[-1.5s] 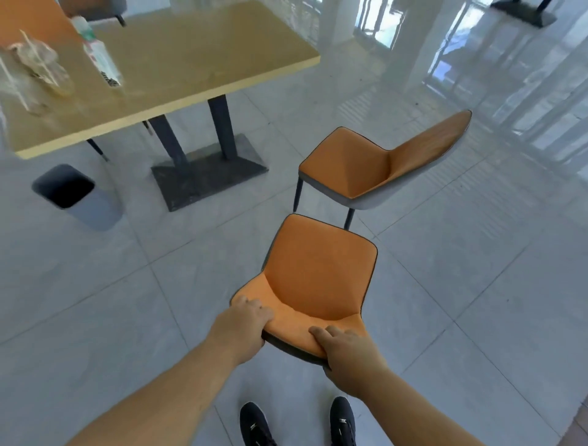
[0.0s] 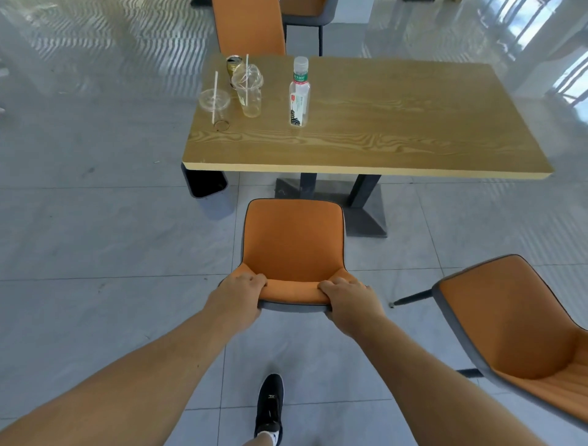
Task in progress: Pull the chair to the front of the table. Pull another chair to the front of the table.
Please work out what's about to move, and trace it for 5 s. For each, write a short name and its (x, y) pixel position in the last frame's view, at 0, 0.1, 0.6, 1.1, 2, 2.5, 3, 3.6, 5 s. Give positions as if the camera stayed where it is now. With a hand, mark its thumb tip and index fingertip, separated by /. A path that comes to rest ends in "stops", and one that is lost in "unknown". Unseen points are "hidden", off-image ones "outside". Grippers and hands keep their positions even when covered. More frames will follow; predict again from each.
orange chair with grey back: (294, 256) (294, 248) (291, 238) (298, 233) stops
orange chair with grey back: (519, 331) (519, 331) (519, 331) (519, 331) (519, 331) (528, 336) (524, 337) (472, 323) (419, 243)
left hand: (261, 301)/(264, 281) (262, 281)/(265, 264) (282, 278)/(272, 258) outside outside outside outside outside (438, 282)/(435, 268)
right hand: (324, 305)/(321, 293) (323, 287)/(320, 275) (321, 275)/(331, 254) outside outside outside outside outside (513, 286)/(503, 270)

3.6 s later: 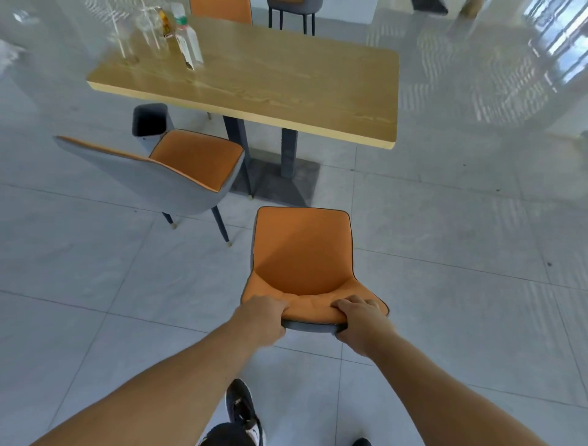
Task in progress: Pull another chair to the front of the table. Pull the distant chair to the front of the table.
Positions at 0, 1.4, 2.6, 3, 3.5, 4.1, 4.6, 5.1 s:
orange chair with grey back: (179, 173) (179, 173) (166, 155) (152, 135) (152, 135) hidden hidden hidden
orange chair with grey back: (305, 267) (286, 194) (278, 195) (279, 190) (279, 190) hidden hidden hidden
left hand: (286, 323)/(295, 302) (212, 185)/(220, 177) (154, 179)/(162, 170) (179, 164)/(176, 159) outside outside outside outside
right hand: (333, 327)/(330, 302) (273, 200)/(278, 191) (232, 197)/(235, 196) (214, 170)/(235, 173) (394, 14)/(420, 11) outside outside outside

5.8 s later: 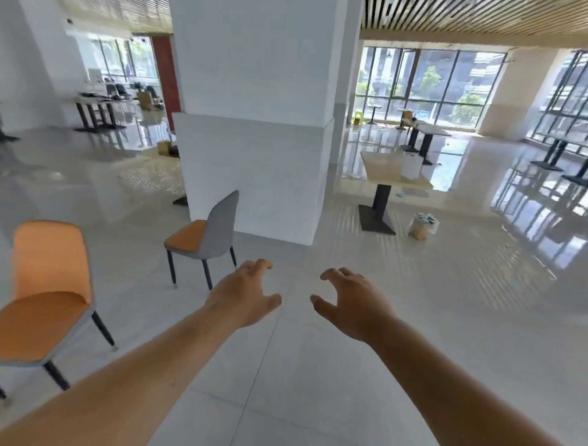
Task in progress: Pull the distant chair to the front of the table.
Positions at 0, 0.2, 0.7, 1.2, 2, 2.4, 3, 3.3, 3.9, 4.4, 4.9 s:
orange chair with grey back: (206, 235) (206, 235) (206, 235) (206, 235) (205, 230) (206, 239) (199, 251) (186, 274) (171, 341) (117, 381) (87, 410)
left hand: (280, 292)/(269, 262) (263, 251)/(253, 233) (261, 200)/(251, 190) (254, 172)/(243, 166) (225, 192)/(214, 194) (228, 202)/(220, 203) (221, 213)/(219, 215) (218, 229)/(214, 232) (206, 262)/(203, 265) (153, 290)/(145, 300) (131, 317)/(122, 327)
right hand: (311, 296)/(322, 275) (295, 245)/(304, 232) (289, 191)/(294, 187) (271, 164)/(272, 162) (232, 176)/(229, 176) (235, 193)/(229, 194) (226, 203)/(222, 206) (216, 216)/(212, 219) (184, 254)/(181, 259) (123, 283)/(119, 287) (98, 306)/(94, 309)

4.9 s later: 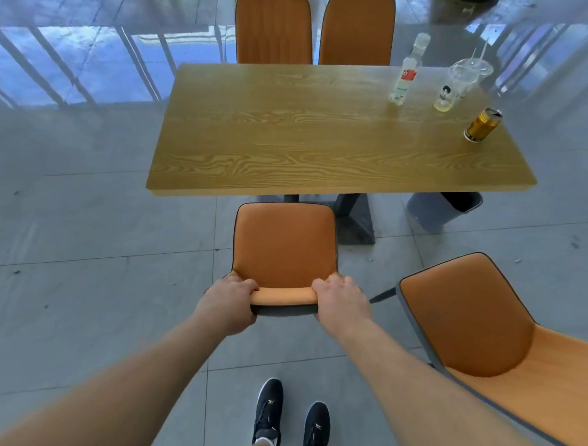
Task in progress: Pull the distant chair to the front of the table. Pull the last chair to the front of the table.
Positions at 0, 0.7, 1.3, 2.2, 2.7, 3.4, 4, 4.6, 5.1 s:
orange chair with grey back: (285, 257) (302, 266) (302, 266) (302, 266) (302, 266) (302, 266) (302, 266) (294, 262) (295, 263)
orange chair with grey back: (492, 336) (492, 336) (492, 336) (508, 339) (505, 340) (436, 280) (418, 258) (421, 259) (415, 266)
left hand: (258, 310)/(261, 294) (555, 371)/(521, 305) outside outside outside (512, 354)/(508, 332) (467, 318)/(455, 289) (349, 309)/(342, 303) (350, 312)/(348, 315)
right hand: (319, 301)/(317, 294) outside outside outside outside (580, 351)/(552, 325) (534, 321)/(521, 294) (463, 313)/(462, 304) (448, 318)/(447, 320)

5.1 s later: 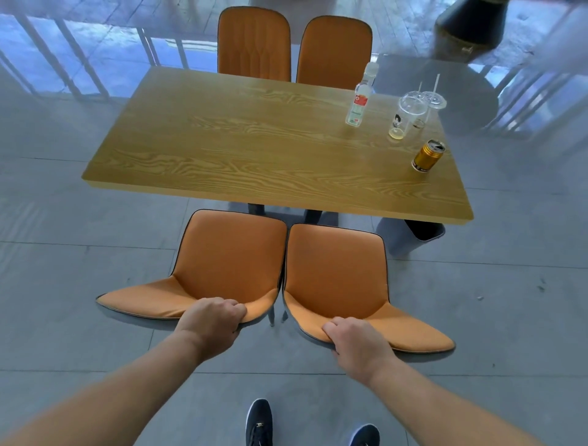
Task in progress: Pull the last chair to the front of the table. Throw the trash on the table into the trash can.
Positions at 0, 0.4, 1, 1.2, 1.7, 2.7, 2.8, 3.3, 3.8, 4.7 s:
orange chair with grey back: (219, 269) (221, 269) (275, 244) stops
orange chair with grey back: (345, 287) (347, 284) (371, 288) stops
gold drink can: (427, 156) (427, 156) (427, 156) (427, 156) (427, 156) (427, 156) (427, 156) (427, 156) (428, 156) (514, 149)
clear plastic cup with straw: (430, 109) (430, 109) (430, 109) (430, 109) (430, 109) (430, 109) (430, 109) (430, 109) (427, 106) (486, 121)
left hand: (238, 323)/(235, 326) (259, 326)/(247, 319) (572, 247)/(534, 192) outside outside outside outside/(584, 56) (489, 127)/(460, 130) (446, 141)/(430, 146) (529, 133)/(525, 138)
right hand: (336, 341)/(332, 343) (327, 344)/(330, 339) outside outside outside outside outside (522, 89)/(499, 73) (449, 106)/(425, 82) (519, 113)/(487, 107)

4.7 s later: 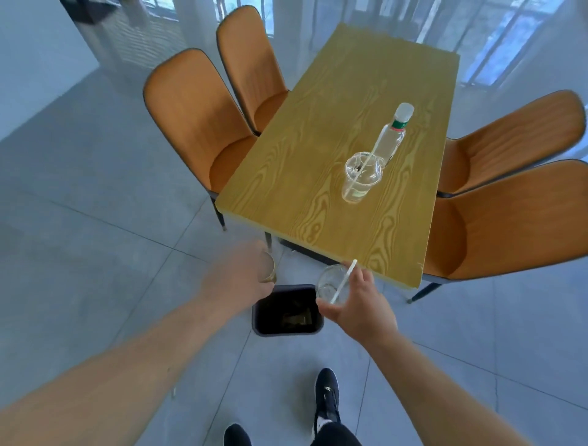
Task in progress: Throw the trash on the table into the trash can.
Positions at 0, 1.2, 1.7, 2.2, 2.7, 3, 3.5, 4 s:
gold drink can: (265, 267) (274, 293) hidden hidden hidden hidden hidden hidden
clear printed plastic cup with straw: (361, 177) (361, 177) (361, 177) (365, 176) (345, 189) (311, 224) (257, 295) (270, 299)
clear plastic bottle with white cap: (391, 136) (391, 136) (391, 136) (391, 136) (385, 164) (362, 215) (324, 289) (316, 302)
left hand: (274, 284)/(262, 250) (283, 299)/(272, 280) (351, 198)/(328, 177) (387, 182)/(368, 148) (364, 198)/(348, 164) (327, 240)/(311, 201) (269, 314)/(253, 274) (283, 309)/(268, 282)
right hand: (317, 300)/(346, 263) (308, 302)/(323, 282) (376, 195)/(382, 187) (393, 123)/(421, 103) (386, 154)/(396, 149) (360, 209)/(373, 203) (317, 291)/(329, 279) (309, 302)/(320, 292)

